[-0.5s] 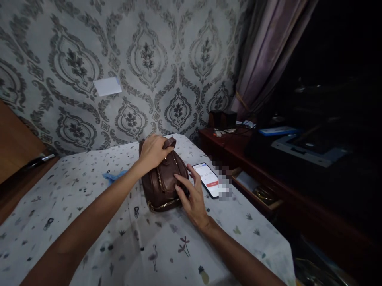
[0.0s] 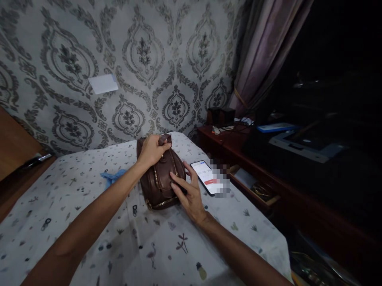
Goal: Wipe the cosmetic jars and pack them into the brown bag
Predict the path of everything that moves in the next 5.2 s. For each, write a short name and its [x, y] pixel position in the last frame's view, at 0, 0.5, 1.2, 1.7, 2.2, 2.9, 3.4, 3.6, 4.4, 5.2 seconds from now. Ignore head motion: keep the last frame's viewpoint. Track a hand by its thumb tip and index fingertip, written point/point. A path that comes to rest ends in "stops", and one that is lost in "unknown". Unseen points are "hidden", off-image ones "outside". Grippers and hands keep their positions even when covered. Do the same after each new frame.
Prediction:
left hand: [170, 145]/[166, 147] [169, 152]/[168, 152] [167, 154]/[168, 153] [170, 154]/[169, 153] [169, 157]/[171, 155] [170, 151]/[170, 151] [167, 154]/[167, 150] [154, 154]/[152, 152] [150, 158]/[149, 162] [150, 166]/[152, 162]
right hand: [174, 184]/[169, 173] [177, 181]/[178, 167] [180, 169]/[180, 162] [170, 175]/[178, 160] [180, 166]/[175, 163] [171, 177]/[180, 160] [173, 179]/[183, 159] [173, 182]/[164, 173] [172, 184]/[155, 179] [175, 184]/[153, 179]

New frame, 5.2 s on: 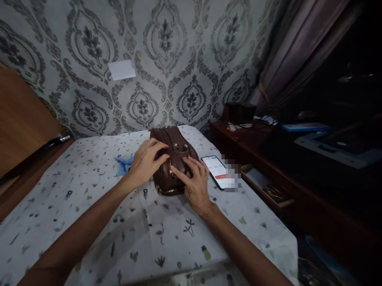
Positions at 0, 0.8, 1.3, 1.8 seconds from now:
left hand: [167, 153]/[168, 150] [187, 151]/[189, 142] [190, 145]/[188, 147] [177, 155]/[179, 147]
right hand: [188, 173]/[169, 165] [187, 173]/[204, 156] [183, 170]/[196, 156] [178, 173]/[200, 154]

